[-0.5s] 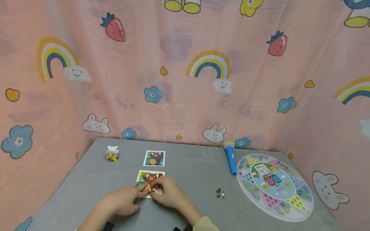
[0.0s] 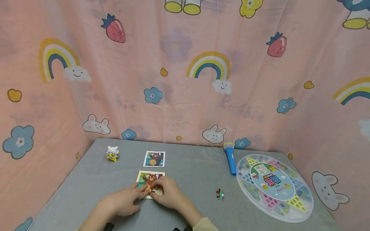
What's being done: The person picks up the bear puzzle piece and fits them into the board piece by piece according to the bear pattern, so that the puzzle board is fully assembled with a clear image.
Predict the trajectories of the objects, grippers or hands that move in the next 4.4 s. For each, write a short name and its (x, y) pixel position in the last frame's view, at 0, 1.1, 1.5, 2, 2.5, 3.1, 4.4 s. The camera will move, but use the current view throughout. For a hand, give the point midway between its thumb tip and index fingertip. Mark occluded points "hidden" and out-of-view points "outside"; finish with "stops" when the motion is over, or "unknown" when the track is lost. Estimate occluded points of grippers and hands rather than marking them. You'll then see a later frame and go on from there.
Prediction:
left hand: (153, 200) (155, 191) stops
right hand: (156, 190) (157, 187) (172, 182) (203, 179) (224, 188) (225, 194) (227, 190)

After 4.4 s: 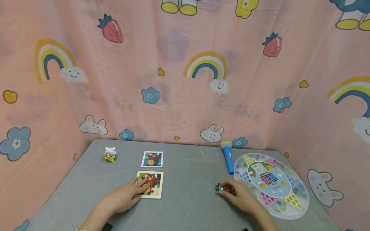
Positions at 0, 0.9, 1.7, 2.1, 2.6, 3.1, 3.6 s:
brown and green puzzle piece: (219, 188) (219, 185) (186, 179) (164, 181) (157, 189) stops
left hand: (153, 190) (153, 191) (154, 191) (154, 191) (153, 191) (157, 192) (158, 196)
right hand: (225, 188) (224, 185) (191, 180) (171, 181) (162, 189) stops

